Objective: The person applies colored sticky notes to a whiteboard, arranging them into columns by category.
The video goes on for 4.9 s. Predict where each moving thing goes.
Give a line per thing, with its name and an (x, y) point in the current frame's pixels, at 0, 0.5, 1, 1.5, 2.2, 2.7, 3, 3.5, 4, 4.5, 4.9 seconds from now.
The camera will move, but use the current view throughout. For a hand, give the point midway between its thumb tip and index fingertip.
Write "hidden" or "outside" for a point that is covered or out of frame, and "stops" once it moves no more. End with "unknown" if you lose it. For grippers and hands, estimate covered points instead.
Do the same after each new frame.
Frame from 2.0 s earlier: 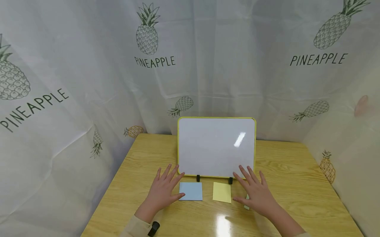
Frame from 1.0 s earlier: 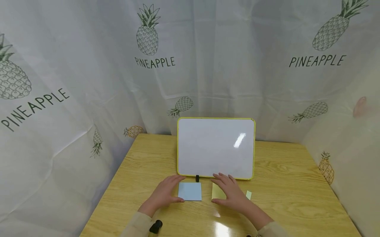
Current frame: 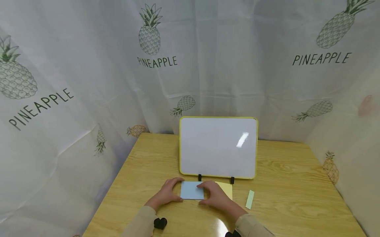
light blue sticky note: (192, 190) (192, 190) (193, 189) (192, 187) (193, 183) (193, 181) (193, 180) stops
right hand: (199, 198) (199, 198) (199, 197) (200, 192) (201, 186) (201, 181) (201, 180) (201, 178) (201, 177) stops

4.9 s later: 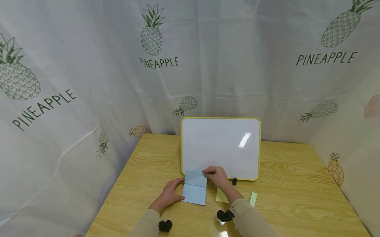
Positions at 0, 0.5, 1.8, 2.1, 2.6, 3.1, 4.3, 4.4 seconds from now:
light blue sticky note: (196, 178) (195, 178) (198, 169) (199, 165) (199, 157) (199, 148) (196, 131) (195, 131)
left hand: (186, 191) (186, 190) (186, 189) (185, 181) (189, 158) (191, 150) (189, 134) (188, 134)
right hand: (204, 176) (204, 175) (208, 167) (208, 162) (210, 156) (209, 152) (207, 135) (206, 134)

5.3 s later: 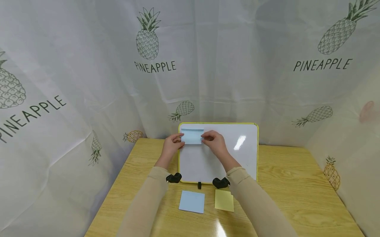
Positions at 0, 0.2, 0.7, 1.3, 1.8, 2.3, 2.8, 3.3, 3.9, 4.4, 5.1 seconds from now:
left hand: (185, 139) (185, 139) (185, 140) (183, 140) (179, 139) (174, 141) (172, 143) (173, 146) (178, 159) (181, 174) (186, 199)
right hand: (202, 140) (201, 139) (202, 140) (198, 141) (192, 141) (186, 141) (181, 141) (185, 144) (193, 158) (196, 176) (197, 202)

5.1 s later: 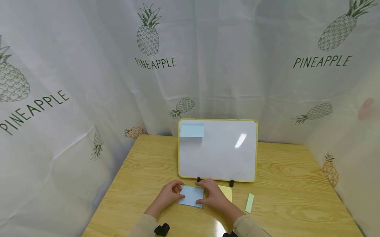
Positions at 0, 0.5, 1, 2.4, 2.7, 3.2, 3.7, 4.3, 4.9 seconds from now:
light blue sticky note: (191, 196) (191, 196) (191, 196) (191, 192) (191, 190) (192, 187) (193, 184) stops
left hand: (185, 194) (187, 203) (186, 202) (185, 196) (184, 196) (184, 196) (184, 195) (185, 198) (186, 198)
right hand: (196, 197) (196, 204) (196, 204) (198, 195) (199, 193) (198, 192) (200, 187) (199, 183) (199, 181)

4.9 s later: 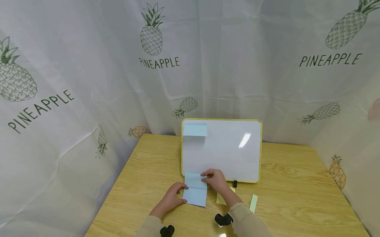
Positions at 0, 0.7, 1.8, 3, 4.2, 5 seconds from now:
light blue sticky note: (195, 181) (195, 179) (195, 177) (196, 176) (197, 170) (196, 163)
left hand: (189, 198) (189, 198) (189, 198) (189, 198) (190, 195) (186, 164)
right hand: (202, 181) (201, 178) (201, 175) (202, 174) (205, 168) (207, 163)

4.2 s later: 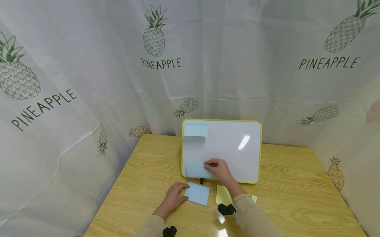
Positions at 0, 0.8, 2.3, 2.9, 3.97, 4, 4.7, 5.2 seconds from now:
light blue sticky note: (198, 170) (196, 163) (194, 149) stops
left hand: (190, 195) (187, 164) (186, 153) stops
right hand: (205, 168) (208, 163) (204, 155) (203, 155) (206, 152) (206, 153) (203, 152) (198, 152)

